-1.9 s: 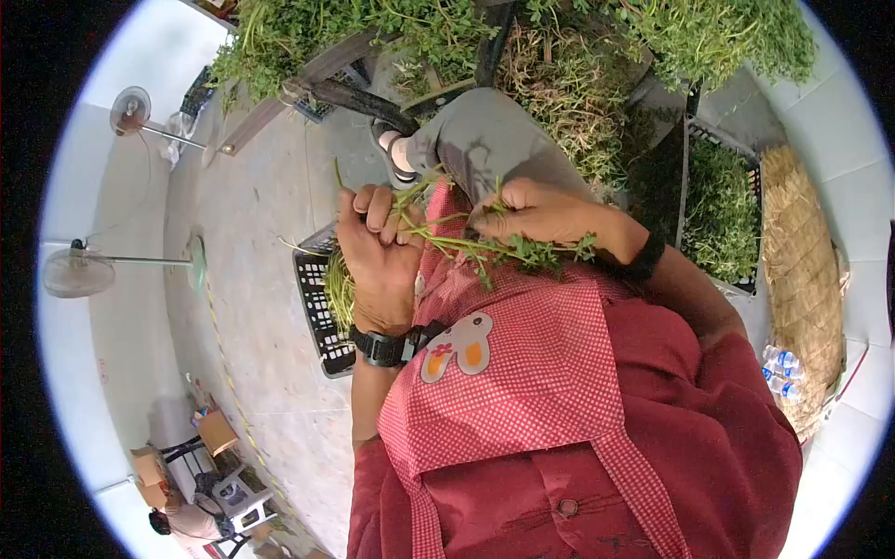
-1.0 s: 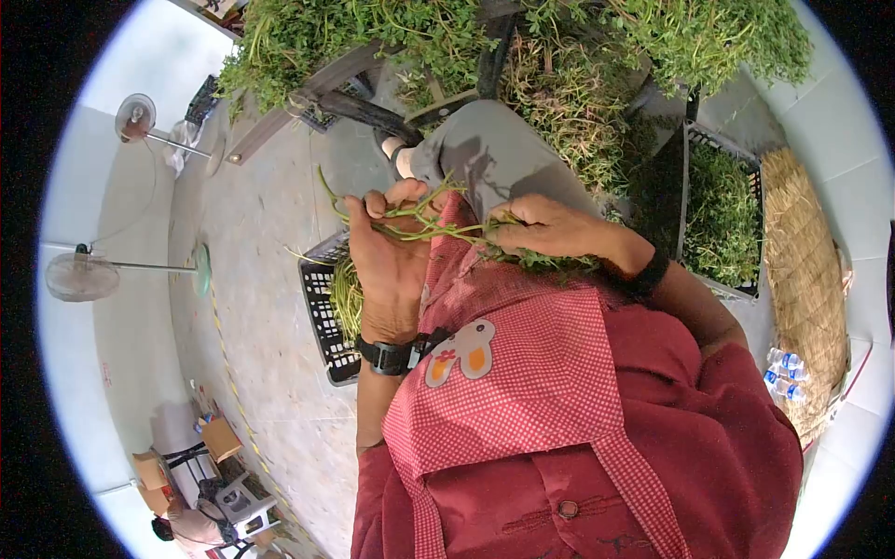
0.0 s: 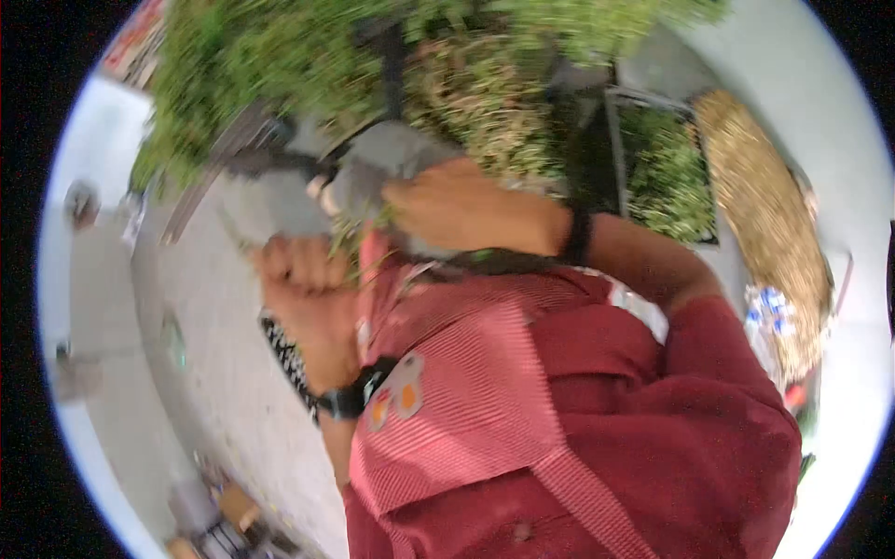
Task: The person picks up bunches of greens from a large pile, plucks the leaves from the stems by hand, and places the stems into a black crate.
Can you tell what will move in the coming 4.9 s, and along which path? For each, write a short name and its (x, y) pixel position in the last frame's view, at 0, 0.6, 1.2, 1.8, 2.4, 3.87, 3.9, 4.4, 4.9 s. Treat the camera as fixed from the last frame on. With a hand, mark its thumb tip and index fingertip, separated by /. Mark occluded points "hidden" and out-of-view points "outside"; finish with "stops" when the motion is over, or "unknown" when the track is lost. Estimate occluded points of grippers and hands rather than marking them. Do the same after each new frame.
small bunch of thin green stems: (340, 249) (354, 261) (331, 265) (317, 300) (291, 301) (216, 347) (217, 352) (225, 365) hidden
left hand: (253, 241)/(283, 278) (282, 217)/(312, 262) (254, 241)/(275, 276) (247, 263)/(271, 290) (245, 268)/(277, 281) (210, 332)/(229, 328) (212, 334)/(231, 331) (240, 376)/(253, 372) (302, 353)/(296, 350)
right hand: (405, 221)/(415, 203) (435, 204)/(444, 199) (684, 112)/(695, 113) (406, 246)/(408, 247) (414, 181)/(411, 204) (402, 257)/(386, 250) (400, 259)/(385, 254) (398, 266)/(405, 255) (469, 107)/(473, 68)

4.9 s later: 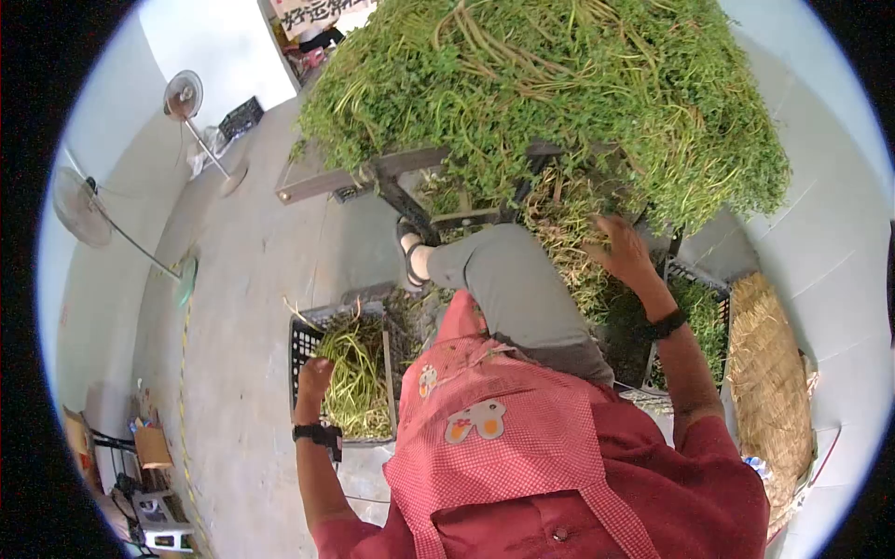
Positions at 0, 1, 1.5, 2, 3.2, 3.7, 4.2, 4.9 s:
short leafy sprig: hidden hidden (652, 119) (488, 280) (493, 316) (474, 319) (483, 309) (524, 307)
left hand: (334, 368)/(329, 362) (406, 371)/(407, 374) (425, 344)/(428, 349) (446, 266)/(461, 265) (474, 293)/(485, 299) (424, 281)/(439, 283) (456, 291)/(468, 295) (508, 331)/(511, 324)
right hand: (586, 242)/(598, 215) (533, 104)/(535, 91) (659, 122)/(639, 120) (531, 267)/(515, 281) (508, 292)/(499, 299) (501, 326)/(493, 337) (501, 309)/(491, 316) (516, 284)/(515, 294)

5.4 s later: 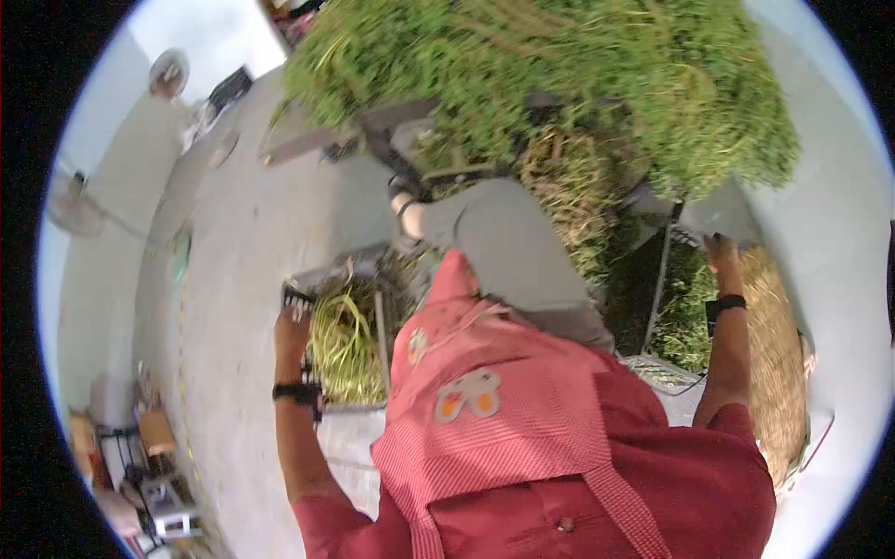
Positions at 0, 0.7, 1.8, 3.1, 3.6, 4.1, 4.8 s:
large bunch of greens with root: (503, 22) outside outside outside (774, 98) (721, 171) (734, 150)
left hand: (310, 309)/(302, 306) (378, 324)/(382, 322) (407, 339)/(407, 337) (405, 330)/(410, 327) (412, 313)/(414, 313) (432, 296)/(434, 295) (466, 259)/(465, 247)
right hand: (700, 251)/(709, 236) (531, 8)/(537, 7) outside unknown

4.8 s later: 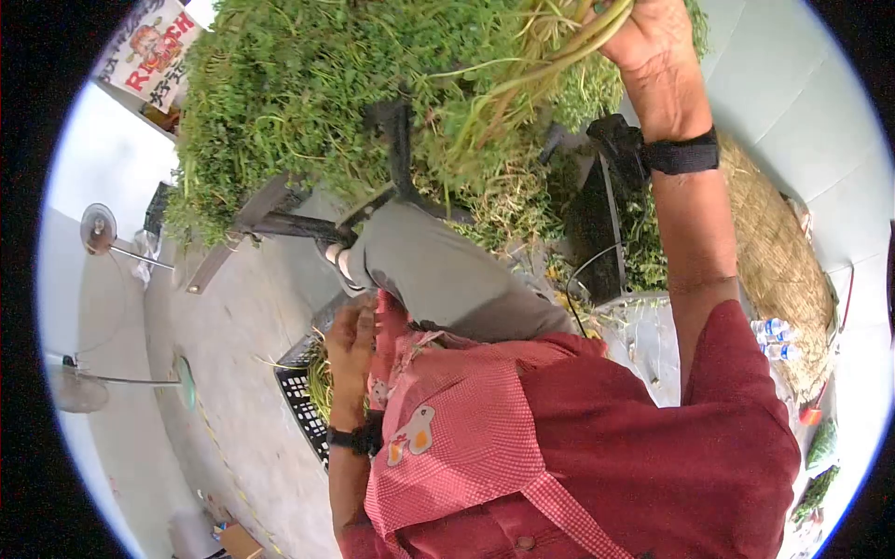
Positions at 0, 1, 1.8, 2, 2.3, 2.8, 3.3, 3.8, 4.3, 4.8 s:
large bunch of greens with root: (531, 73) (416, 288) (430, 275) (415, 288) (406, 277) (402, 277) (382, 277) stops
long single green stem: hidden (287, 342) (292, 293) (293, 298) (279, 307) (295, 297) (319, 276) (340, 296) (318, 298) (317, 293)
left hand: (369, 311)/(369, 296) (243, 288)/(237, 236) (289, 323)/(304, 301) (290, 322)/(305, 301) (282, 329)/(295, 304) (308, 324)/(317, 291) (354, 311)/(342, 261) (349, 311)/(354, 293) (306, 299)/(322, 285) (322, 298)/(338, 287)
right hand: outside (407, 204)/(393, 214) (448, 212)/(456, 192) (419, 231)/(415, 217) (403, 231)/(406, 224) (406, 215)/(410, 190) (355, 283)/(362, 297) (382, 312)/(386, 297) (393, 275)/(385, 295) (403, 317)/(403, 330)

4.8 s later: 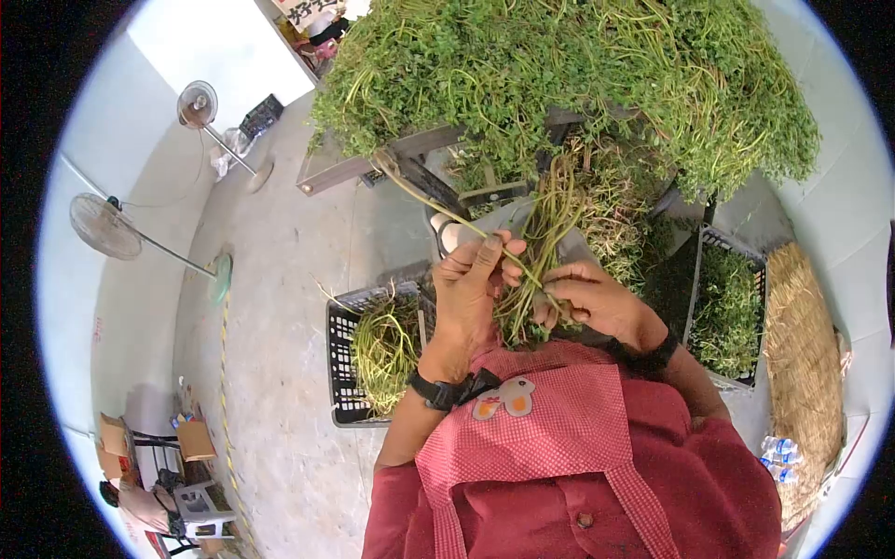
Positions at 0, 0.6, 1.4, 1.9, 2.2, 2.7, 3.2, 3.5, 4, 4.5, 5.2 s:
large bunch of greens with root: (540, 245) (540, 245) (539, 252) (548, 246) (508, 237) (530, 250) (531, 264) (535, 275) (552, 287) (542, 278) (521, 284)
long single green stem: (482, 235) (432, 291) hidden hidden hidden hidden hidden hidden hidden hidden hidden
left hand: (493, 239)/(506, 237) (417, 274)/(425, 269) (450, 280)/(452, 273) (520, 241)/(527, 234) (474, 246)/(493, 237) (470, 255)/(458, 226) (465, 224)/(471, 211) (479, 236)/(500, 237) (495, 251)/(502, 258) (488, 263)/(503, 277) (482, 237)/(496, 254)
right hand: (548, 287)/(539, 300) (699, 221)/(700, 215) (580, 182)/(567, 176) (578, 197)/(562, 168) (605, 167)/(566, 171) (551, 169)/(531, 173) (557, 188)/(539, 188) (564, 193)/(545, 192) (574, 208)/(551, 199) (568, 199)/(546, 194) (543, 237)/(540, 228)

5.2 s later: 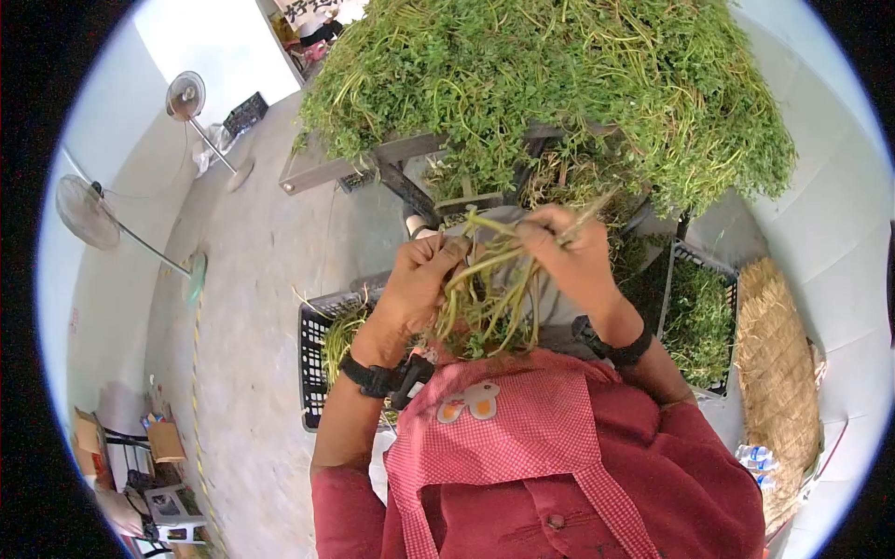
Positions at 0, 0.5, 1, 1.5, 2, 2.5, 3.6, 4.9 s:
large bunch of greens with root: (496, 282) (480, 299) (511, 290) (508, 284) (525, 275) (551, 274) (532, 263) (517, 266)
handful of reddish and green leafy stems: hidden hidden hidden (441, 273) (463, 272) (509, 296) (355, 290) (380, 303)
left hand: (459, 240)/(472, 257) (435, 246)/(443, 265) (497, 280)/(501, 264) (439, 235)/(451, 243) (477, 220)/(485, 237) (528, 280)/(524, 282) (279, 199)/(307, 197) (279, 195)/(302, 190)
right hand: (518, 240)/(515, 233) (493, 273)/(487, 266) (557, 230)/(538, 219) (566, 218)/(548, 209) (560, 211)/(546, 212) (552, 229)/(548, 230) (601, 259)/(587, 262) (517, 268)/(520, 260)

